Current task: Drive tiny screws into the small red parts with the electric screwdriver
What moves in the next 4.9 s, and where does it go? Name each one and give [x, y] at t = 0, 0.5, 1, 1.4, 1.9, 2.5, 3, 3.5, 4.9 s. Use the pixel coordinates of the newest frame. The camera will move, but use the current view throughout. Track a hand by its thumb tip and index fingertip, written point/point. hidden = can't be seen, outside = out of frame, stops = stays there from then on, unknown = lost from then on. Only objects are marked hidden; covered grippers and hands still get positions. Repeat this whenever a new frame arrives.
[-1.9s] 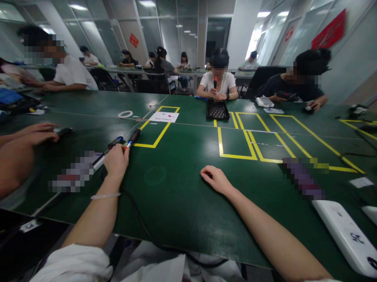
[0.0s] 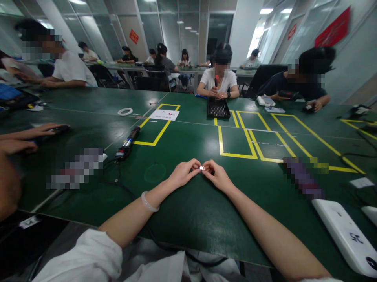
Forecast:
black and blue electric screwdriver: [128, 143] [132, 138] [140, 141] [180, 146] [205, 157] [205, 157] [202, 154] [154, 141] [133, 143]
left hand: [201, 171]/[202, 168] [143, 148]/[134, 141] [148, 153]/[138, 149] [180, 161]/[176, 150] [198, 176]/[200, 160] [200, 176]/[201, 160] [195, 170]/[197, 155] [150, 155]/[147, 144] [196, 168]/[200, 161]

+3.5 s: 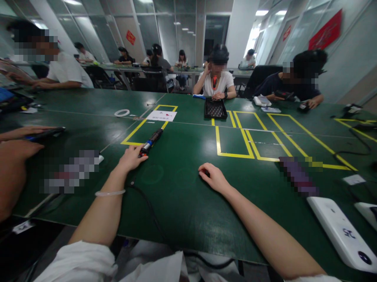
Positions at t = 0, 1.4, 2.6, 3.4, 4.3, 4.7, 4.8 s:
black and blue electric screwdriver: [151, 142] [129, 144] [129, 144] [130, 143] [181, 148] [201, 159] [201, 159]
left hand: [147, 156]/[145, 145] [193, 168]/[197, 162] [196, 173]/[198, 171] [136, 153]/[125, 147] [182, 165]/[179, 153] [194, 177]/[197, 162] [194, 177]/[198, 163]

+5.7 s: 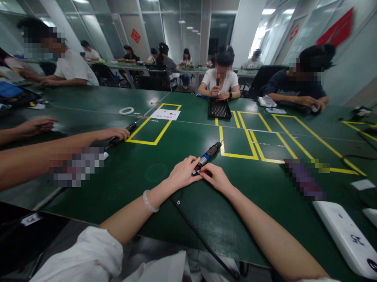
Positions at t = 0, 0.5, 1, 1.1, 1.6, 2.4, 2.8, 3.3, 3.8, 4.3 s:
black and blue electric screwdriver: [206, 158] [197, 150] [139, 138] [132, 138] [128, 138] [126, 141] stops
left hand: [201, 176]/[202, 160] [189, 166]/[190, 152] [138, 151]/[133, 142] [132, 151]/[126, 143] [128, 152]/[120, 146] [187, 160]/[190, 158] [204, 172]/[205, 167] [201, 170]/[201, 168] stops

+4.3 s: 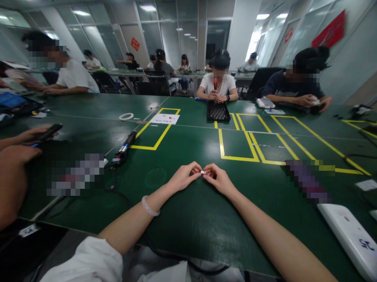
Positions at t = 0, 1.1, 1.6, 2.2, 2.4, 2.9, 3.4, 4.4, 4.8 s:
black and blue electric screwdriver: [125, 148] [127, 146] [159, 145] [205, 160] [206, 161] [206, 161] [199, 155] [130, 144] [128, 144]
left hand: [202, 174]/[203, 172] [134, 156]/[124, 154] [162, 158]/[157, 149] [198, 179]/[201, 162] [200, 180]/[202, 163] [203, 179]/[202, 163] [192, 172]/[194, 157] [134, 155]/[126, 149] [131, 154]/[126, 154]

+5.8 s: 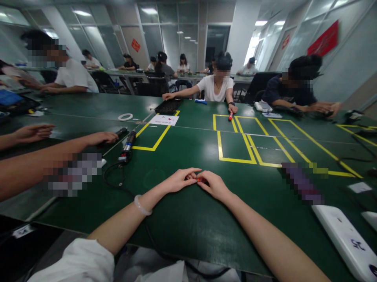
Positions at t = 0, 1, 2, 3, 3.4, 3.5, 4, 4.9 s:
black and blue electric screwdriver: [128, 146] [128, 146] [128, 146] [168, 147] [202, 161] [204, 163] [206, 163] [191, 152]
left hand: [197, 180]/[202, 171] [197, 180]/[199, 175] [161, 151]/[159, 146] [169, 161]/[164, 153] [195, 177]/[196, 166] [197, 179]/[199, 168] [198, 181]/[200, 168] [185, 166]/[184, 155]
right hand: [199, 183]/[197, 181] [201, 179]/[199, 178] [201, 177]/[201, 176] [200, 179]/[201, 177] [202, 177]/[203, 176] [202, 178]/[202, 176] [200, 179]/[202, 178] [204, 177]/[202, 175]

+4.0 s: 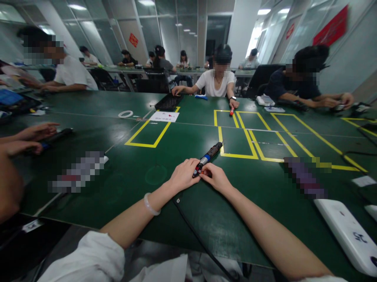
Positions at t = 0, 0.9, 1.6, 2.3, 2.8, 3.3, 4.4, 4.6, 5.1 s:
black and blue electric screwdriver: [207, 158] [191, 147] [138, 140] stops
left hand: [199, 176]/[201, 164] [186, 162]/[185, 151] [140, 151]/[133, 145] [153, 147]/[151, 146] [201, 176]/[205, 165] [201, 173]/[200, 171] [187, 159]/[188, 158] [158, 149]/[154, 144] [142, 154]/[134, 151]

